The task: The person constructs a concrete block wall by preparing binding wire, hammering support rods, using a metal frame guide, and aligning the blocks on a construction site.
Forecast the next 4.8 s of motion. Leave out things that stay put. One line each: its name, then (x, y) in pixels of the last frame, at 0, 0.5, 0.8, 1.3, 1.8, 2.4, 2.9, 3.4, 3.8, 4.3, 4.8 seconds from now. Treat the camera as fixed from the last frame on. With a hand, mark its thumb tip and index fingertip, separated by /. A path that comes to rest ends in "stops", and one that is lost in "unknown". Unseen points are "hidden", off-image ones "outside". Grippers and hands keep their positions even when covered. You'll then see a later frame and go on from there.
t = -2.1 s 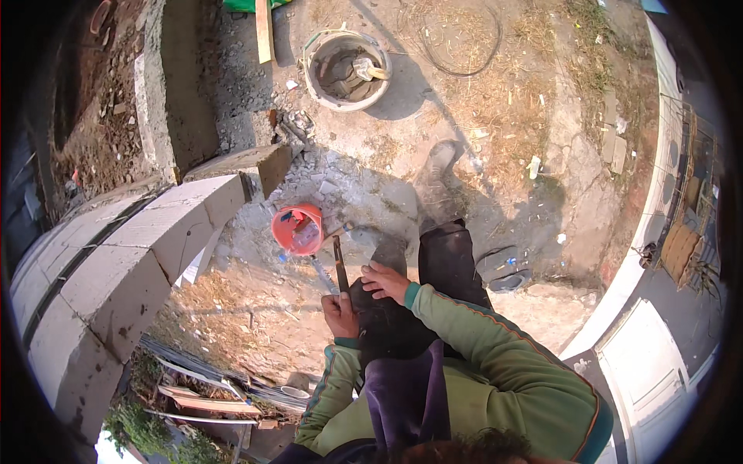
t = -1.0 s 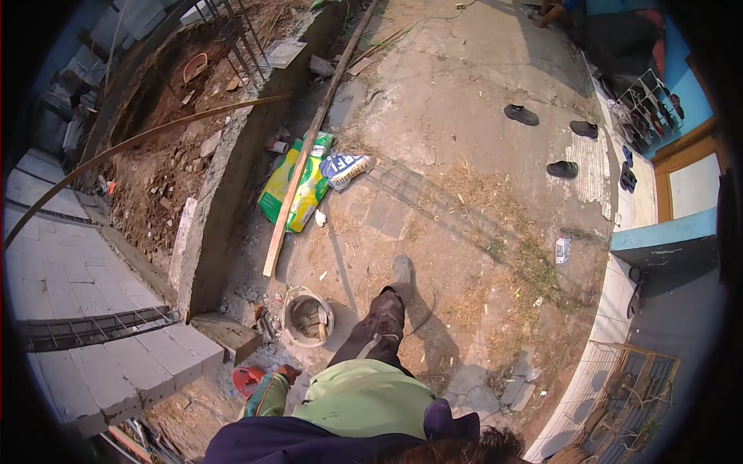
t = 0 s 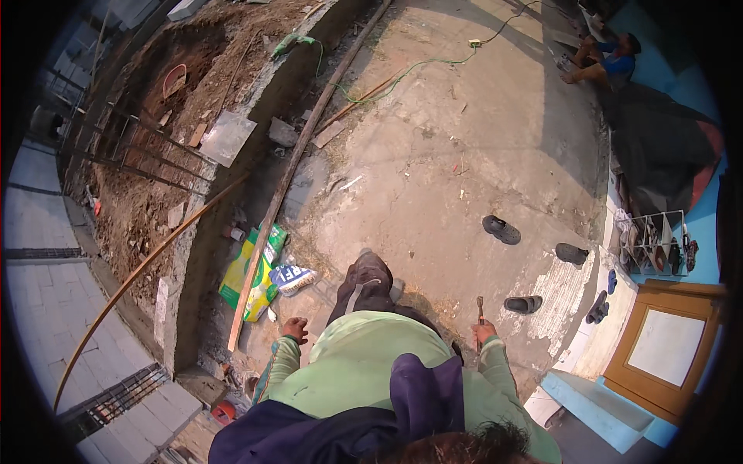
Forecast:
black pincers with orange bands: (481, 318) (504, 204) (520, 140) (531, 65) (514, 38) (495, 13) (492, 1) outside outside outside outside
long wooden plank: (303, 142) (303, 142) (303, 142) (303, 142) (303, 142) (303, 142) (303, 142) (303, 142) (303, 142) (376, 16) (376, 7)
left hand: (307, 320)/(305, 320) (344, 180)/(341, 186) (362, 118)/(358, 124) (401, 82)/(395, 91) (408, 44)/(407, 49) (402, 19)/(399, 24) outside/(429, 4) outside outside (385, 16)/(375, 12) (384, 7)/(376, 5)
right hand: (473, 328)/(474, 328) (501, 213)/(501, 213) (506, 168)/(506, 168) (526, 69)/(528, 70) (520, 68)/(521, 69) (495, 15)/(496, 16) (492, 3)/(493, 4) outside outside outside outside

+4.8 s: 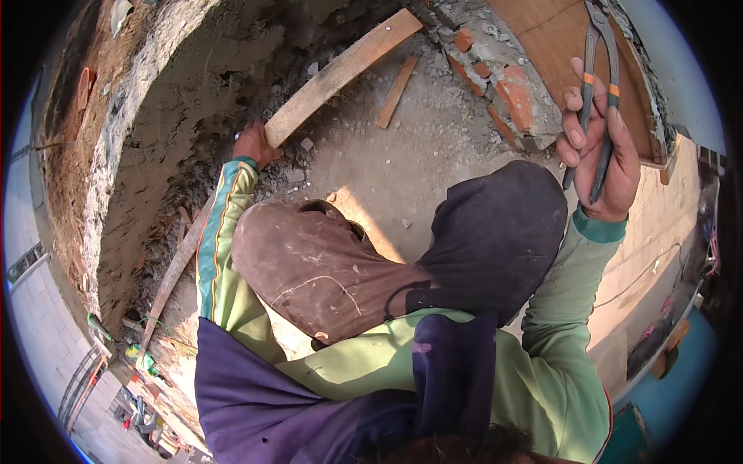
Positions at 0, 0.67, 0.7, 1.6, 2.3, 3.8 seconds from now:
black pincers with orange bands: (600, 86) (416, 86) (420, 92) (495, 164) (521, 109) outside
long wooden plank: (202, 223) (215, 171) (214, 178) (239, 232) (214, 246) (221, 242)
left hand: (280, 153)/(267, 124) (238, 148)/(224, 124) (243, 151)/(229, 128) (330, 177)/(321, 151) (321, 166)/(312, 159) (293, 178)/(287, 157)
right hand: (608, 115)/(571, 70) (418, 101)/(419, 79) (423, 111)/(425, 89) (486, 174)/(485, 166) (519, 128)/(511, 107) outside

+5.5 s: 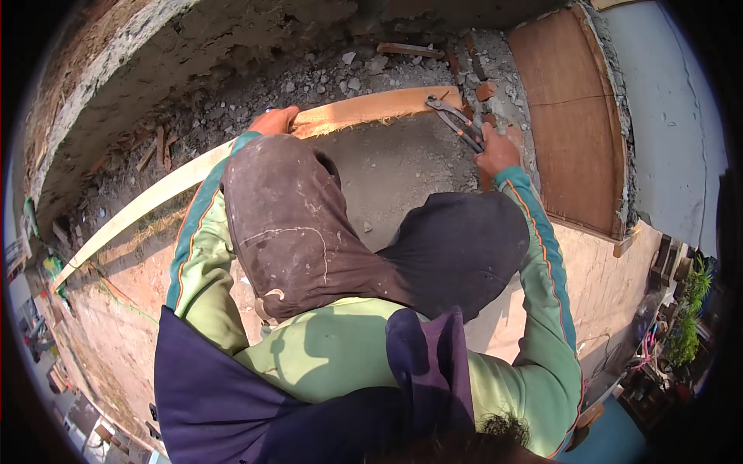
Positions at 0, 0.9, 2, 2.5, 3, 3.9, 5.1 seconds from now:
black pincers with orange bands: (460, 123) (633, 165) (549, 147) (494, 139) (438, 158) (494, 150) (462, 136)
long wooden plank: (186, 176) (178, 199) (180, 197) (176, 200) (180, 192) (311, 136) (226, 148)
left hand: (291, 148)/(288, 130) (294, 159)/(289, 143) (297, 165)/(289, 150) (296, 170)/(288, 156) (301, 165)/(291, 149) (351, 126)/(347, 111) (353, 131)/(341, 109)
right hand: (489, 143)/(492, 125) (554, 134)/(571, 130) (531, 158)/(539, 157) (496, 163)/(509, 157) (453, 184)/(465, 170) (498, 158)/(487, 153) (449, 154)/(444, 146)

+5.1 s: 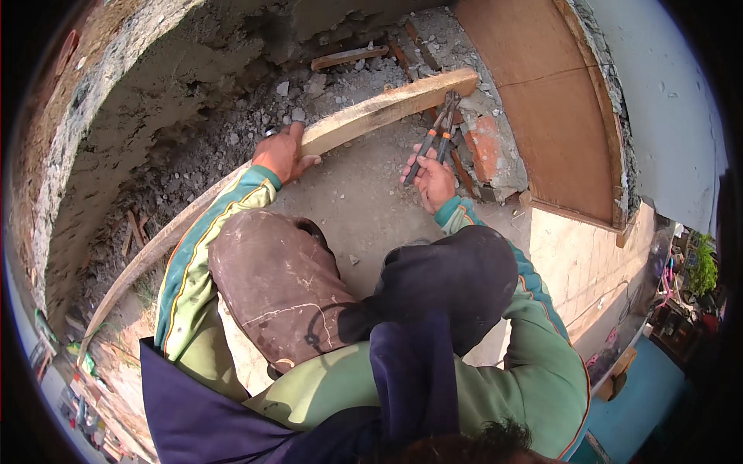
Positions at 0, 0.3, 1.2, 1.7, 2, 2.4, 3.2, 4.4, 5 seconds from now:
black pincers with orange bands: (438, 133) (479, 130) (480, 129) (446, 142) (462, 134) (463, 137) (531, 158) hidden (119, 412)
long wooden plank: (192, 212) (193, 206) (189, 209) (187, 211) (191, 206) (193, 207) (148, 243) (119, 226) (119, 226)
long metal nail: hidden hidden hidden hidden (451, 99) (452, 112) (517, 82) outside outside
right hand: (427, 158)/(420, 148) (487, 136)/(471, 145) (488, 139)/(473, 145) (435, 166)/(427, 153) (458, 161)/(452, 153) (469, 161)/(454, 159) (530, 208)/(513, 184) (255, 355)/(260, 327) (123, 414)/(123, 418)

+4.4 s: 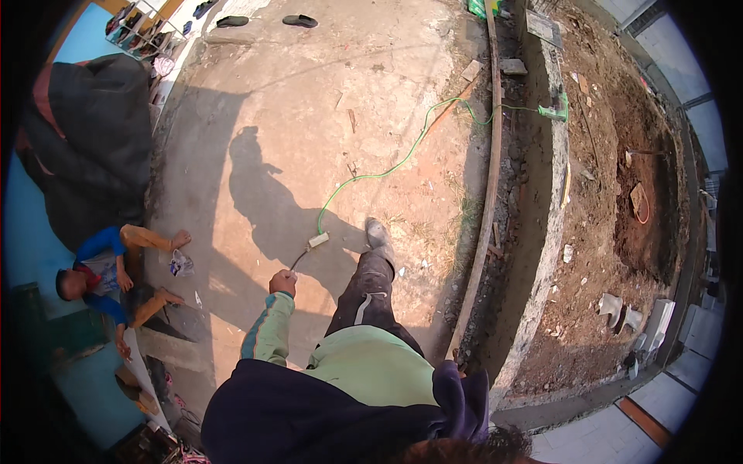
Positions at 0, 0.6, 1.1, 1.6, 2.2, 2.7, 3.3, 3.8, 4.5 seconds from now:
black pincers with orange bands: hidden (474, 207) (458, 33) outside outside outside outside outside outside
long metal nail: (295, 263) (296, 164) (285, 120) (312, 12) outside outside outside outside outside
left hand: (299, 275)/(296, 274) (292, 177)/(291, 177) (284, 126)/(284, 125) (308, 15)/(309, 14) outside outside outside outside outside
right hand: (442, 372)/(445, 376) (471, 212)/(472, 221) (456, 49)/(461, 52) (444, 6)/(446, 10) outside outside outside outside outside

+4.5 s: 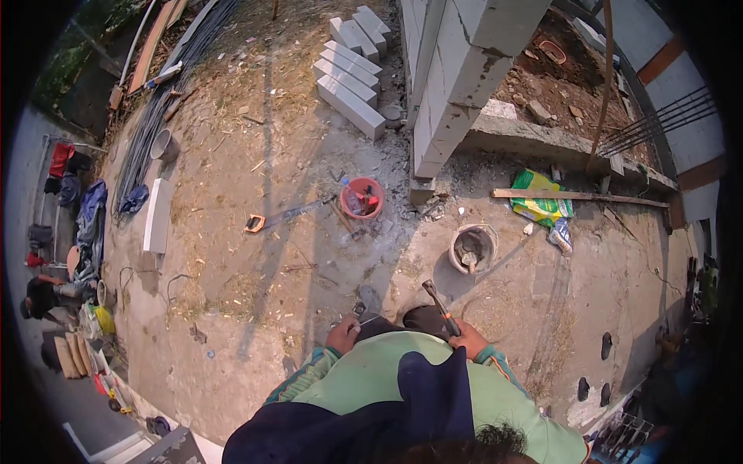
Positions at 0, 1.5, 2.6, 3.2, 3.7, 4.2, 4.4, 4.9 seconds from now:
black pincers with orange bands: (445, 313) (397, 252) (366, 243) stops
long metal nail: (354, 324) (310, 257) (320, 241) stops
hammer with wooden handle: (340, 215) (340, 215) (330, 236) (329, 236) (325, 235) (336, 232) stops
left hand: (359, 329)/(357, 324) (305, 265)/(305, 264) (319, 249)/(317, 250) stops
right hand: (448, 340)/(444, 326) (404, 266)/(407, 253) (344, 246)/(348, 243) (344, 246)/(347, 242) (340, 245)/(343, 241) (349, 243)/(354, 240) (348, 244)/(353, 242) (344, 246)/(349, 243)

